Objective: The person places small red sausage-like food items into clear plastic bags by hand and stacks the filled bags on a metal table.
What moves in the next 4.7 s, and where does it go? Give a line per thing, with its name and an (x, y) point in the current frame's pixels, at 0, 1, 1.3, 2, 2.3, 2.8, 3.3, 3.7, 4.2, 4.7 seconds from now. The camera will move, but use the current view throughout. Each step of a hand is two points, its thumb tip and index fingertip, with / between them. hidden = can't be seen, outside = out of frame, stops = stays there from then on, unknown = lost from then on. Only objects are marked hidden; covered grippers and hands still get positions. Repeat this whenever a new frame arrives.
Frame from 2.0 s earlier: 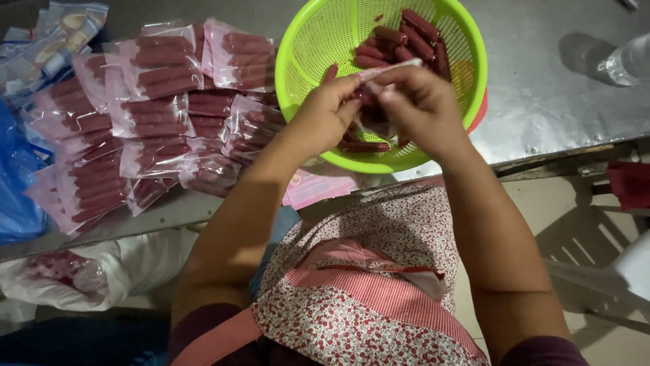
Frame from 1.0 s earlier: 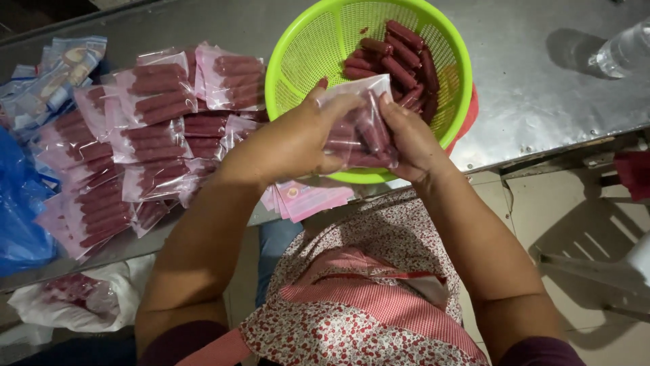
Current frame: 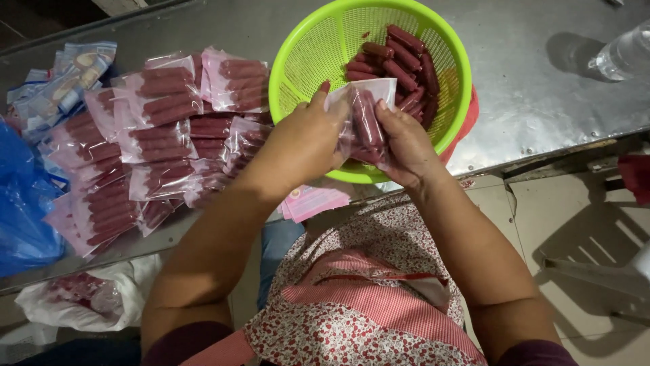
clear and pink plastic bag: (362, 122) (347, 124) (344, 123) (344, 131) (340, 125) (344, 134) (352, 134) (362, 131) (364, 136) (353, 146)
handful of red sausages: (355, 126) (322, 118) (309, 123) (302, 132) (297, 139) (289, 128) (318, 124) (281, 133) (290, 133) (347, 136)
left hand: (338, 158)/(339, 117) (343, 142)/(326, 118) (328, 133)/(309, 117) (317, 154)/(310, 123) (305, 157)/(293, 135) (299, 146)/(289, 128) (300, 144)/(293, 113) (262, 157)/(264, 136) (271, 154)/(268, 133) (349, 156)/(337, 136)
right hand: (379, 108)/(365, 112) (354, 122)/(350, 115) (362, 126)/(362, 118) (355, 118)/(353, 116) (373, 97)/(342, 108) (383, 109)/(353, 116) (399, 103)/(348, 111) (408, 101)/(358, 111) (412, 108)/(365, 114) (372, 132)/(356, 130)

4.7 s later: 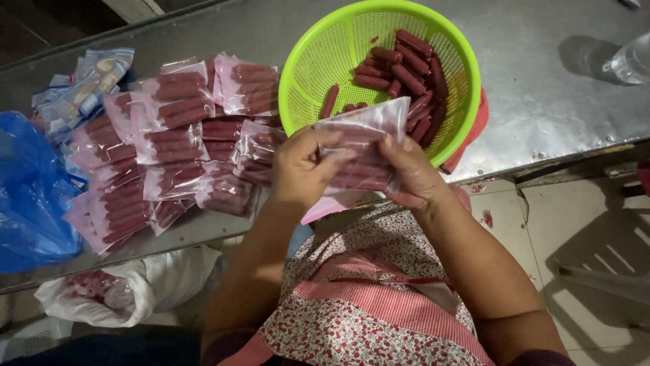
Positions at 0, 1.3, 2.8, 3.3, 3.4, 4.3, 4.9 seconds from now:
clear and pink plastic bag: (361, 147) (215, 158) stops
clear and pink plastic bag: hidden (305, 186) (314, 204) (363, 235) (370, 226) (423, 240) (414, 245)
handful of red sausages: (355, 137) (218, 154) (225, 159) stops
handful of red sausages: hidden (351, 137) (351, 137) (351, 137) (351, 137) (356, 143) (372, 144)
left hand: (357, 157)/(346, 138) (192, 159)/(181, 153) (290, 194)/(261, 168) (357, 228)/(353, 221) (355, 222)/(352, 216) (346, 162)/(349, 148) (368, 162)/(372, 155)
right hand: (380, 134)/(364, 131) (320, 211)/(308, 198) (317, 205)/(313, 201) (361, 211)/(369, 225) (369, 206)/(371, 214) (438, 219)/(438, 212) (428, 225)/(426, 219)

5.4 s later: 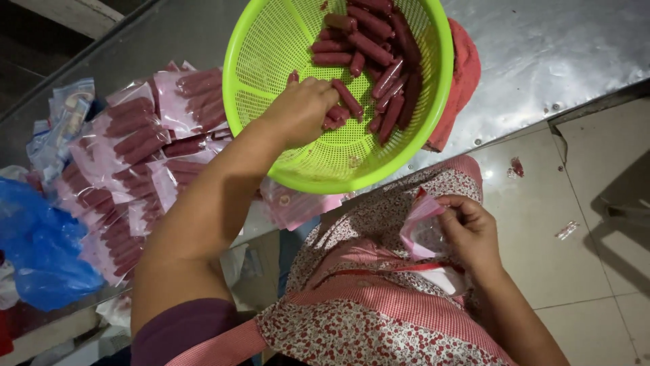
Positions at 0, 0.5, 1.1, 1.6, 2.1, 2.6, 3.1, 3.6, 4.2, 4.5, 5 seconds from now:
clear and pink plastic bag: (427, 229) (629, 124) (336, 70) (338, 82) (343, 118) (341, 127) (327, 124) (300, 102) (286, 114) (296, 121) (289, 128)
handful of red sausages: (334, 114) (334, 108) (300, 155) (302, 156) (302, 154) (314, 132) (319, 122) (292, 140) (281, 127) (291, 131) (284, 138)
left hand: (326, 123)/(335, 115) (322, 126)/(341, 99) (291, 162)/(308, 127) (304, 172)/(309, 152) (314, 170)/(310, 146) (320, 156)/(326, 130) (298, 134)/(306, 116) (247, 114)/(266, 102) (188, 145)/(231, 85) (249, 155)/(242, 108) (227, 141)/(230, 134)
right hand: (443, 210)/(440, 202) (579, 186)/(561, 182) (328, 75)/(317, 65) (313, 107)/(306, 97) (315, 106)/(303, 92) (315, 111)/(303, 100) (312, 106)/(305, 99) (304, 149)/(289, 73) (277, 155)/(267, 115) (276, 140)/(273, 116) (284, 129)/(282, 117)

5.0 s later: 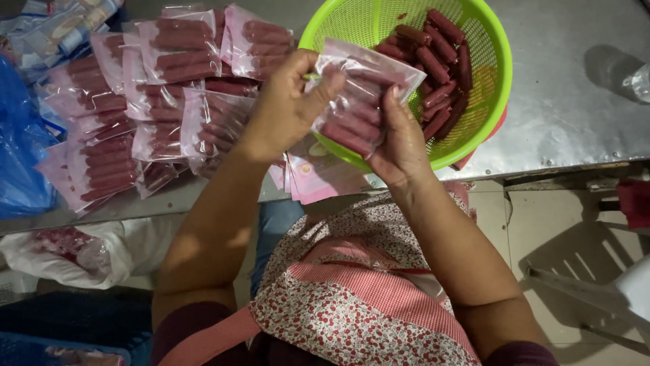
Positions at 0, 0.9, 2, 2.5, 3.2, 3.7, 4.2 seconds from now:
clear and pink plastic bag: (363, 100) (246, 87) (320, 88) (313, 77) stops
clear and pink plastic bag: hidden (320, 166) (320, 166) (349, 152) (339, 138) (342, 155) (347, 176)
handful of red sausages: (360, 106) (253, 89) (329, 89) (323, 84) (323, 84) (323, 84) hidden
left hand: (341, 81)/(335, 79) (227, 76)/(233, 69) (319, 114)/(317, 104) (344, 153)/(339, 146) (344, 140)/(338, 132) (334, 141)/(331, 134) (334, 132)/(330, 127)
right hand: (385, 92)/(370, 86) (435, 145)/(400, 156) (378, 208)/(383, 189) (354, 193)/(346, 182) (359, 178)/(345, 166) (342, 188)/(341, 184) (354, 184)/(351, 187)

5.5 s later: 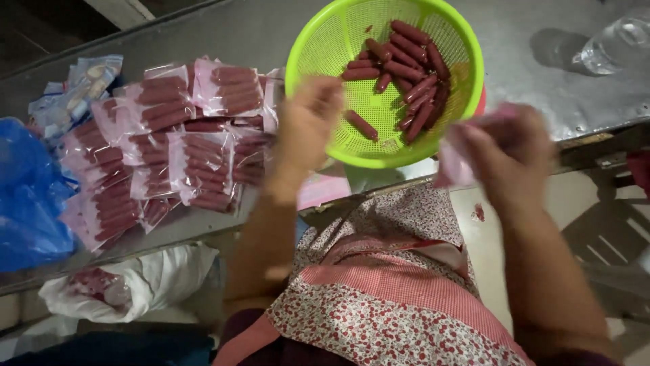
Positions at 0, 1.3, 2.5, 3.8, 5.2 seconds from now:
clear and pink plastic bag: (469, 150) (489, 177) (483, 189) (472, 194) (397, 69)
handful of red sausages: hidden hidden (419, 73) (434, 90) (358, 99)
left hand: (341, 106)/(337, 85) (447, 170)/(454, 140) (414, 94)/(420, 84) (438, 106)/(435, 79) (360, 80)/(374, 66)
right hand: (462, 130)/(471, 131) (504, 168)/(512, 156) (492, 179)/(496, 167) (484, 180)/(486, 171) (399, 57)/(391, 52)

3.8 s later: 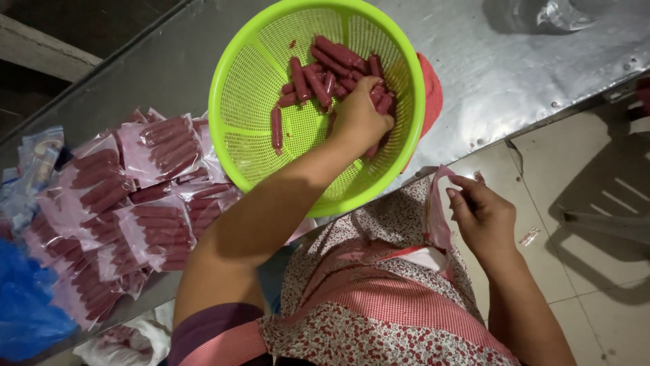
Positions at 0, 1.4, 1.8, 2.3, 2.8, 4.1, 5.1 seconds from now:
clear and pink plastic bag: (440, 211) (318, 103) (307, 96) (316, 117) (323, 142) (275, 182) (252, 185)
handful of red sausages: (378, 100) (275, 157) (281, 165) (285, 154) (303, 133) (282, 195) (252, 191)
left hand: (385, 119)/(378, 84) (267, 140)/(286, 111) (276, 155)/(298, 129) (291, 156)/(303, 121) (310, 146)/(301, 126) (222, 152)/(227, 145) (219, 172)/(221, 171)
right hand: (452, 191)/(452, 181) (316, 89)/(307, 83) (311, 104)/(299, 94) (317, 111)/(309, 105) (312, 113)/(306, 110) (284, 179)/(268, 159) (270, 169)/(253, 160)

